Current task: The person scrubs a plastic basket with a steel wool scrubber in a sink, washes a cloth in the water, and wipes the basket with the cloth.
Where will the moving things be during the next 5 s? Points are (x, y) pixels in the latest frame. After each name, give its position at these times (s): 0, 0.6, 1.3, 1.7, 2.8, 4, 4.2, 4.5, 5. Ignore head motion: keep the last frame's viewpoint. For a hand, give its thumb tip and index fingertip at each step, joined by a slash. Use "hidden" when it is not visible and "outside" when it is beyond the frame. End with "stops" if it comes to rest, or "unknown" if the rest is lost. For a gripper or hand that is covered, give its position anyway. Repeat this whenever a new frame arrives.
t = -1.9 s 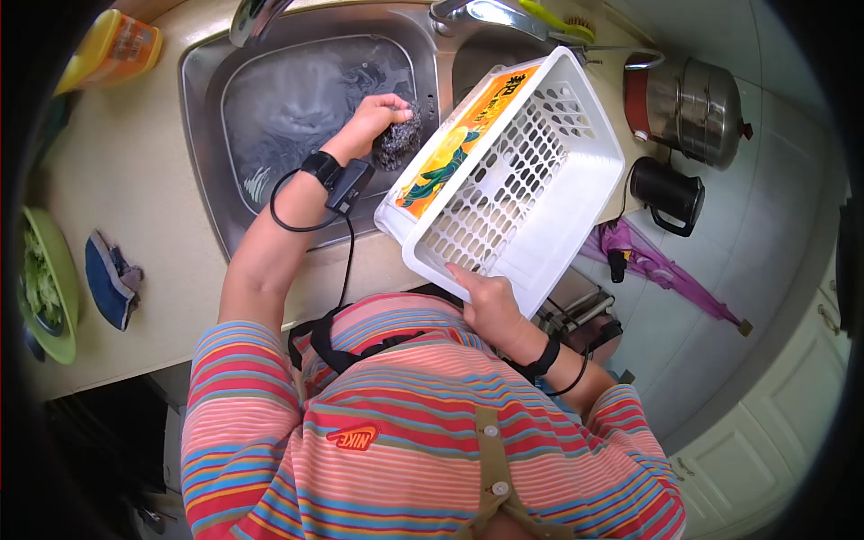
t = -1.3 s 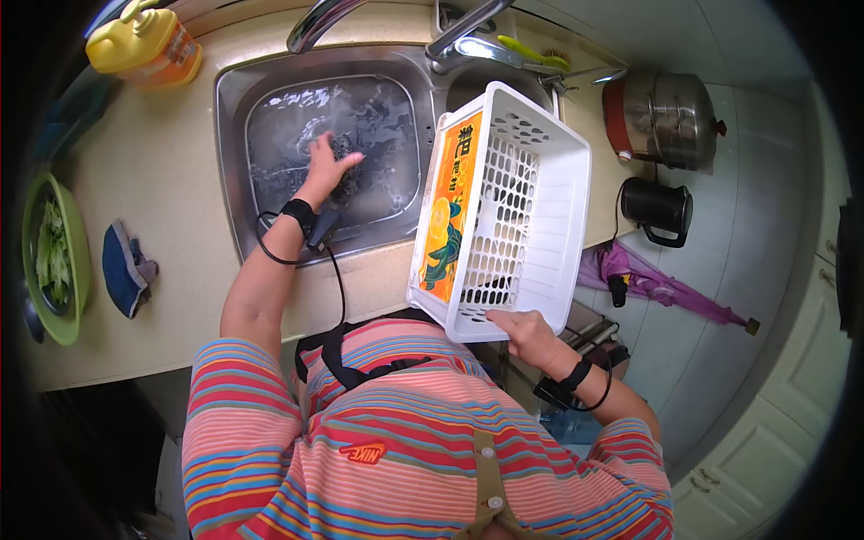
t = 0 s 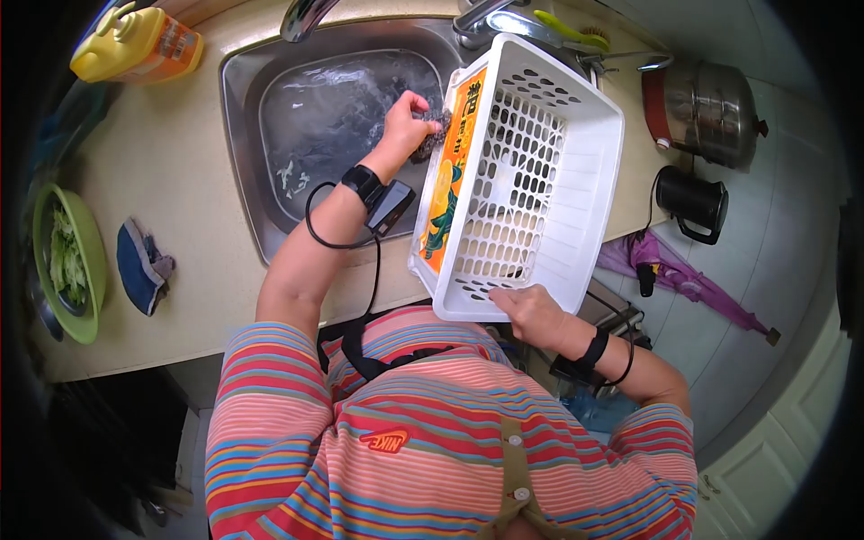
steel wool scrubber: (431, 134) (437, 114) (449, 93) (380, 104) (402, 212) (440, 136) (416, 156) (415, 164) (408, 186)
left hand: (435, 122)/(426, 105) (439, 112)/(427, 95) (450, 89)/(440, 75) (376, 111)/(380, 91) (409, 193)/(406, 181) (443, 117)/(428, 110) (425, 130)/(416, 127) (423, 134)/(426, 140) (410, 152)/(418, 158)
right hand: (513, 312)/(503, 298) (514, 316)/(500, 291) (505, 315)/(496, 288) (503, 315)/(489, 287) (489, 297)/(484, 278) (512, 313)/(502, 297) (527, 319)/(518, 307) (548, 302)/(540, 293) (468, 262)/(479, 211)

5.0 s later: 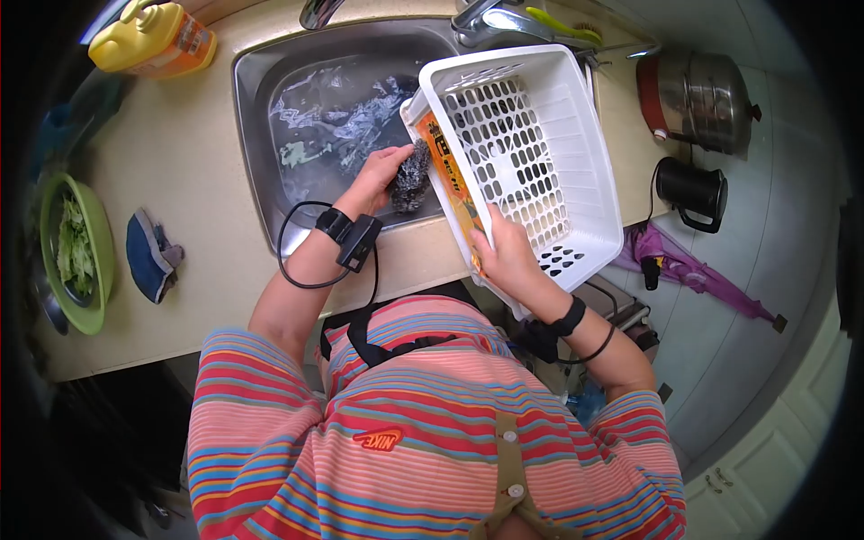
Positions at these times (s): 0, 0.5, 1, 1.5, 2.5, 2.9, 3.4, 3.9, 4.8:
steel wool scrubber: (410, 177) (418, 171) (366, 125) (399, 127) (321, 138) (385, 132) (395, 164) (383, 161) (407, 138)
left hand: (412, 144)/(419, 150) (424, 157)/(403, 150) (367, 106)/(350, 108) (411, 114)/(406, 97) (347, 150)/(341, 130) (399, 119)/(386, 104) (409, 131)/(408, 140) (386, 150)/(380, 140) (418, 108)/(414, 102)
right hand: (469, 244)/(478, 195) (485, 227)/(476, 208) (489, 228)/(479, 212) (488, 228)/(479, 210) (494, 235)/(483, 210) (494, 238)/(481, 211) (490, 229)/(482, 218) (491, 231)/(479, 206) (490, 231)/(479, 201)

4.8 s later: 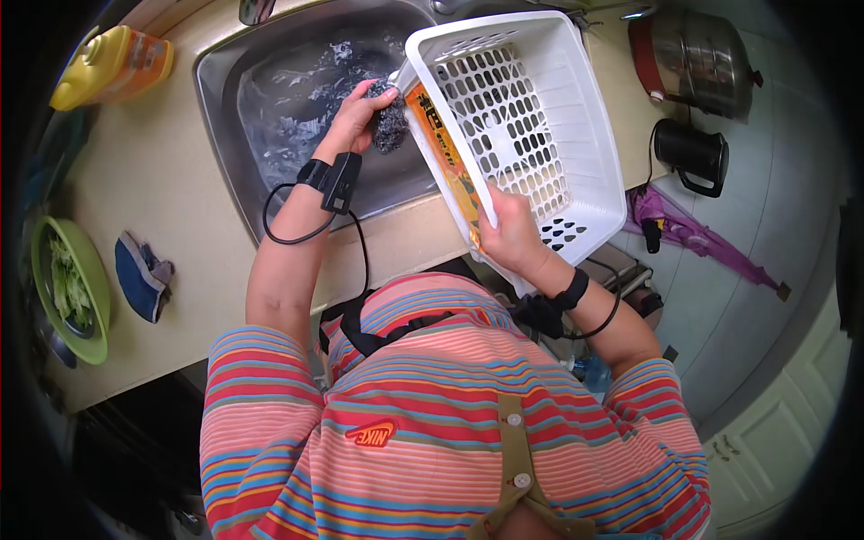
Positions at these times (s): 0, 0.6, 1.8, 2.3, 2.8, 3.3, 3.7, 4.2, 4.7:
white plastic basket: (513, 143) (507, 146) (510, 148) (510, 150) (511, 148) (516, 140) (530, 134) (529, 137) (523, 136)
steel wool scrubber: (387, 116) (392, 128) (392, 114) (407, 126) (414, 165) (378, 155) (388, 91) (387, 91) (368, 136)
left hand: (395, 84)/(391, 77) (399, 98)/(381, 89) (396, 95)/(380, 86) (408, 106)/(393, 100) (429, 140)/(429, 132) (396, 144)/(384, 135) (392, 68)/(390, 57) (399, 78)/(404, 59) (379, 111)/(380, 103)
right hand: (484, 208)/(469, 177) (481, 200)/(473, 187) (485, 203)/(475, 190) (481, 200)/(472, 189) (479, 198)/(471, 189) (481, 202)/(473, 181) (482, 201)/(474, 180) (480, 206)/(470, 172) (500, 236)/(484, 201)

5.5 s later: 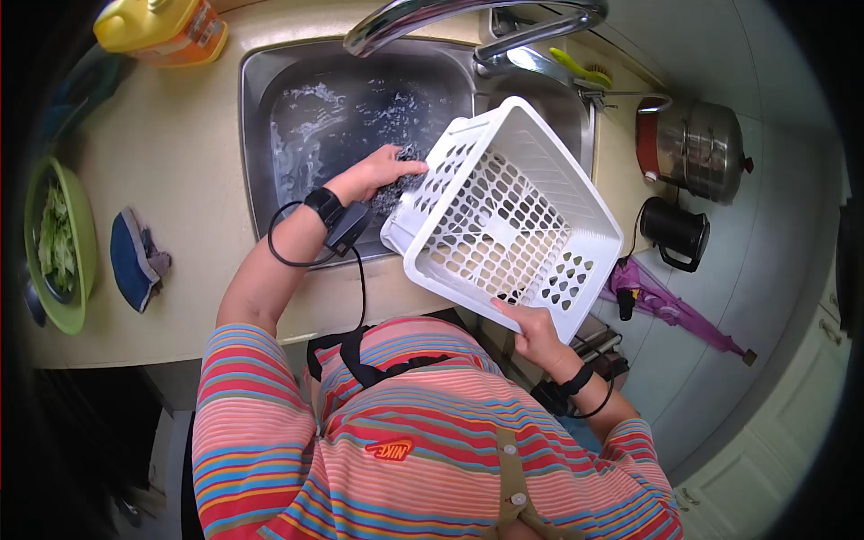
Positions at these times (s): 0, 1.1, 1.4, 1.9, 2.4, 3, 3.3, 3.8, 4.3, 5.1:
white plastic basket: (499, 224) (525, 241) (542, 255) (540, 246) (533, 240) (536, 245) (526, 236) (538, 242) stops
steel wool scrubber: (402, 178) (517, 106) (487, 91) (586, 170) (549, 217) (520, 183) (464, 188) (478, 157) (571, 160) (509, 105)
left hand: (429, 165)/(424, 163) (520, 113)/(525, 91) (535, 120)/(529, 116) (590, 199)/(613, 176) (460, 191)/(468, 122) (455, 240)/(467, 172) (430, 238)/(435, 183) (437, 243)/(456, 181) (441, 241)/(470, 187) (437, 230)/(464, 187)
right hand: (522, 327)/(497, 299) (532, 324)/(515, 303) (531, 325)/(517, 310) (521, 321)/(511, 305) (549, 287)/(554, 254) (512, 178)/(517, 152) (457, 191)/(467, 154) (462, 157)/(475, 144) (577, 144)/(583, 141) (520, 104)/(517, 102)

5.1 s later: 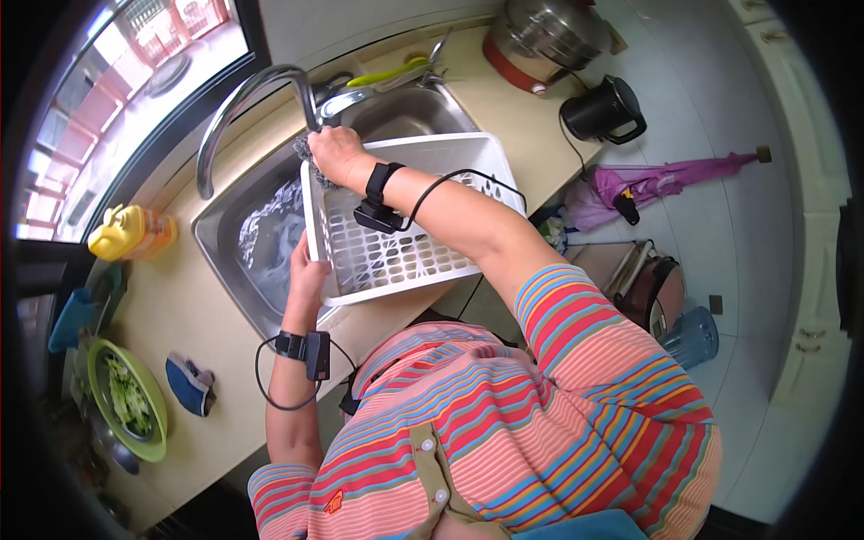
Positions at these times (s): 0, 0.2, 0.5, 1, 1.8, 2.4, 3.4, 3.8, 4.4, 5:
white plastic basket: (412, 219) (411, 219) (414, 222) (414, 219) (413, 221) (414, 220) (406, 205) (402, 201) (403, 216) (404, 212)
steel wool scrubber: (312, 154) (397, 138) (483, 141) (500, 182) (505, 153) (522, 200) (330, 311) (329, 295) (299, 215) (288, 204)
left hand: (327, 257)/(327, 220) (328, 262)/(324, 221) (327, 262)/(325, 220) (324, 265)/(326, 226) (322, 265)/(323, 227) (329, 264)/(325, 226) (316, 270)/(326, 259) (310, 281)/(322, 264) (348, 284)/(324, 259) (339, 282)/(322, 260)
right hand: (321, 146)/(321, 146) (403, 127)/(404, 126) (491, 128)/(491, 129) (502, 171)/(509, 165) (497, 138)/(502, 132) (515, 187)/(515, 179) (324, 298)/(312, 286) (319, 282)/(316, 267) (299, 208)/(299, 197) (290, 199)/(290, 186)

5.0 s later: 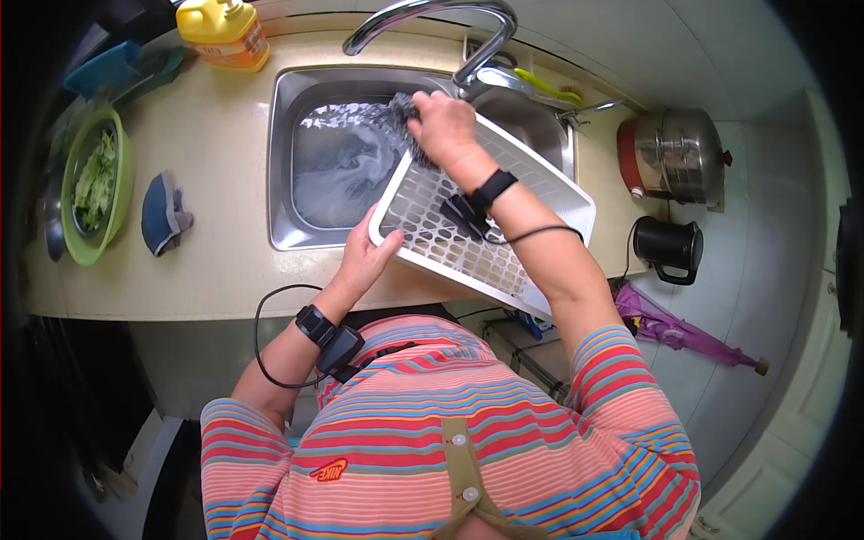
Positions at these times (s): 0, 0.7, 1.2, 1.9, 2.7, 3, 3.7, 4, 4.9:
white plastic basket: (482, 209) (484, 221) (484, 221) (484, 221) (487, 238) (379, 234) (329, 178) (309, 181) (300, 181)
steel wool scrubber: (408, 124) (464, 112) hidden hidden hidden hidden hidden (403, 192) (336, 215)
left hand: (399, 231)/(396, 198) (372, 193)/(362, 158) (336, 175)/(344, 144) (351, 179)/(353, 179) (398, 189)/(401, 176) (234, 226)/(248, 158) (225, 231)/(187, 152) (210, 231)/(177, 173) (207, 233)/(185, 181)
right hand: (410, 120)/(419, 110) (469, 123)/(480, 96) (584, 227)/(603, 208) (589, 287)/(584, 284) (569, 304)/(555, 272) (488, 262)/(472, 231) (393, 203)/(374, 183) (403, 183)/(399, 174) (353, 234)/(351, 224)

